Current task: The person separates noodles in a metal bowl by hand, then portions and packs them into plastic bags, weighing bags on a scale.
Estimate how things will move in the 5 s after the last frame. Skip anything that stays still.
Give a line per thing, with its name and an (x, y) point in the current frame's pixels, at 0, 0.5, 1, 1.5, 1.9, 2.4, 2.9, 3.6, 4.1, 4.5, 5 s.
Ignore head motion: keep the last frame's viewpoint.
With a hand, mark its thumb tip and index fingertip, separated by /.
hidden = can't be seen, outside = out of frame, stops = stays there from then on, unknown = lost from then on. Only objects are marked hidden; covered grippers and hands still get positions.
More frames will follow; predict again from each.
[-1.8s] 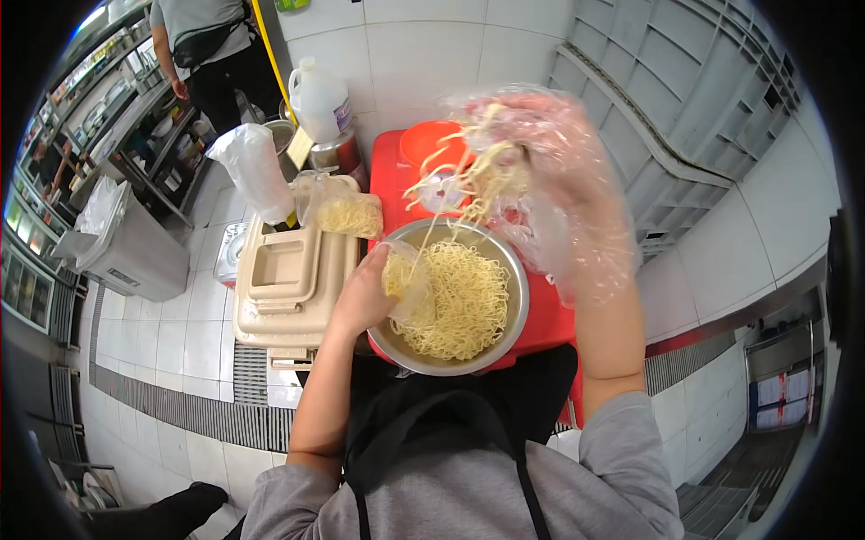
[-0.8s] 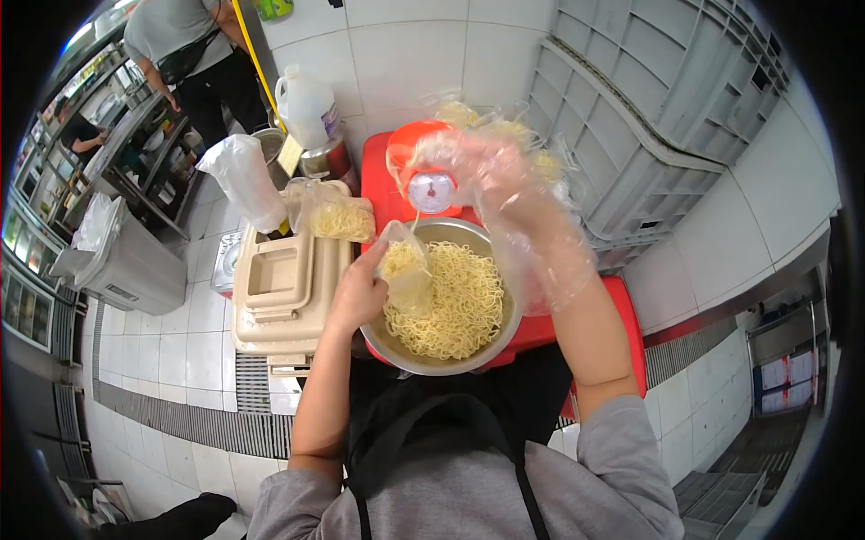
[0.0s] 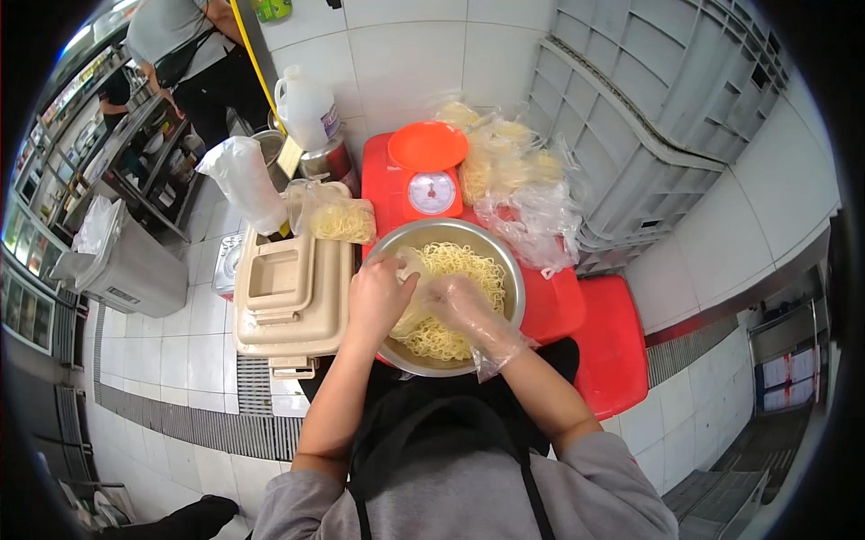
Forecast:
clear plastic noodle bag: (411, 293) (403, 288) (400, 222) (421, 161) (424, 125) (433, 133) (433, 133) (431, 159) (407, 286) (398, 291) (397, 288)
left hand: (403, 280)/(401, 267) (374, 293)/(390, 256) (364, 203)/(391, 162) (392, 109)/(419, 92) (412, 143)/(439, 112) (414, 175)/(417, 165) (378, 245)/(380, 234) (407, 154)/(418, 128) (393, 262)/(405, 227) (385, 286)/(383, 253) (382, 285)/(374, 245)
right hand: (427, 303)/(422, 290) (476, 167)/(467, 157) (441, 327)/(440, 285) (438, 331)/(438, 283) (439, 328)/(439, 282) (438, 329)/(438, 283) (443, 325)/(438, 281) (464, 195)/(460, 189) (410, 285)/(402, 280) (410, 270)/(404, 262) (462, 256)/(455, 240)

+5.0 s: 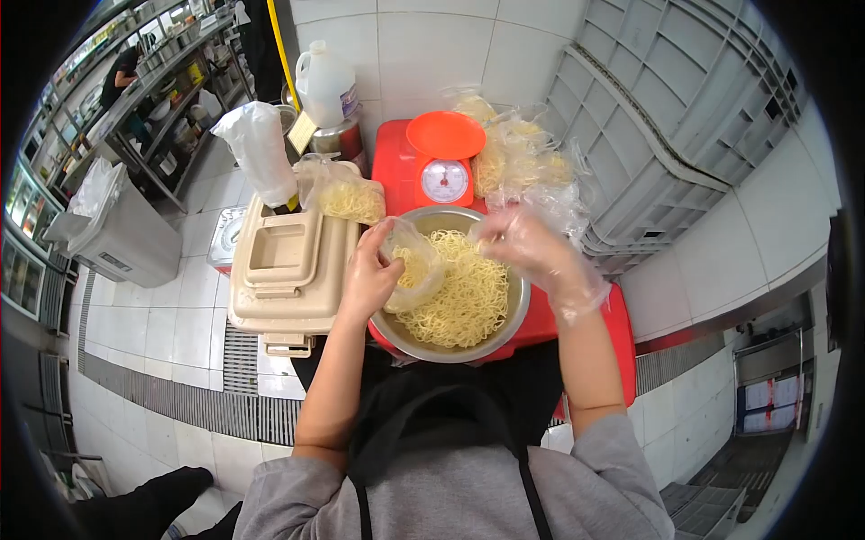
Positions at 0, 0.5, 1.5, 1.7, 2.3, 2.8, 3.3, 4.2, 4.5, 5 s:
clear plastic noodle bag: (411, 269) (413, 267) (415, 267) (414, 267) (427, 195) (447, 121) (445, 126) (445, 126) (445, 126) (376, 123)
left hand: (397, 264)/(392, 223) (404, 263)/(397, 220) (404, 263)/(398, 219) (404, 263)/(397, 218) (425, 151)/(449, 123) (437, 129)/(454, 96) (392, 222)/(399, 197) (385, 251)/(384, 234) (454, 180)/(452, 164) (367, 88)/(385, 70)
right hand: (483, 241)/(477, 225) (441, 269)/(450, 261) (467, 272)/(464, 257) (445, 282)/(443, 269) (477, 291)/(477, 290) (479, 280)/(480, 294) (454, 293)/(459, 260) stops

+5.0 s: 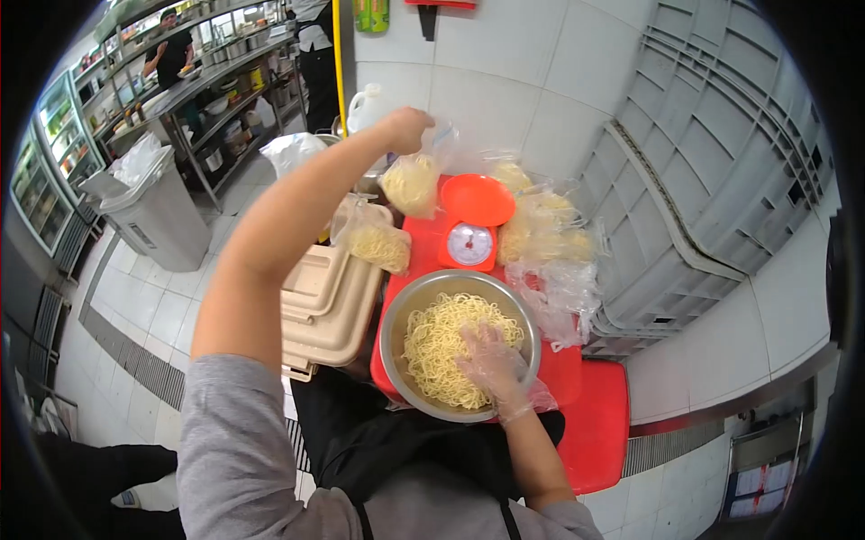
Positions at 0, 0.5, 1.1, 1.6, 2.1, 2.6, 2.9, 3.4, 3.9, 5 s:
clear plastic noodle bag: (415, 178) (372, 260) (369, 272) stops
clear plastic noodle bag: hidden hidden hidden (308, 175) (300, 160) (331, 73) (444, 166) (409, 306) (397, 296) (451, 291)
loose yellow noodles: hidden hidden hidden hidden hidden (454, 343) (477, 323) (485, 336) (473, 334) (461, 302)
left hand: (411, 144)/(431, 129) (350, 222)/(375, 223) (296, 149)/(300, 133) (318, 135)/(314, 137) (304, 111)/(302, 110) (363, 21)/(365, 16) (413, 65)/(431, 70) (377, 246)/(384, 245) (412, 346)/(418, 336) (463, 334)/(489, 307)
right hand: (460, 358)/(467, 327) (458, 358)/(465, 326) (473, 343)/(470, 324) (447, 365)/(453, 328) (447, 364)/(453, 327) (464, 356)/(464, 331) (496, 295)/(502, 283) (496, 337)/(502, 315) (471, 352)/(476, 324) (473, 298)/(467, 287)

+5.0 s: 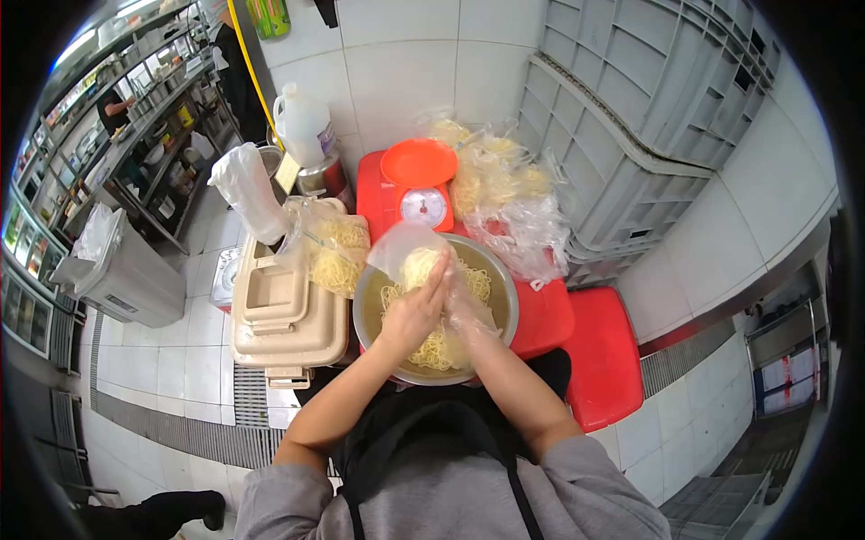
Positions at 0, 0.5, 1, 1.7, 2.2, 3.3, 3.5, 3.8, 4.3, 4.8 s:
clear plastic noodle bag: (409, 258) (441, 271) (414, 279) (397, 302) stops
loose yellow noodles: (424, 266) (441, 276) (427, 270) (439, 289) (420, 253) (393, 288) (410, 289) (430, 289) (397, 244) (406, 291)
left hand: (432, 297)/(448, 263) (413, 290)/(418, 236) (396, 300)/(393, 247) (374, 300)/(372, 263) (386, 307)/(382, 264) stops
right hand: (434, 259)/(427, 250) (446, 287)/(448, 246) (436, 275)/(430, 262) (443, 289)/(435, 281) (423, 229)/(418, 223) (399, 272)/(389, 252) (416, 301)/(418, 270) (431, 295)/(431, 283) (395, 238)/(388, 230) (416, 299)/(412, 274)

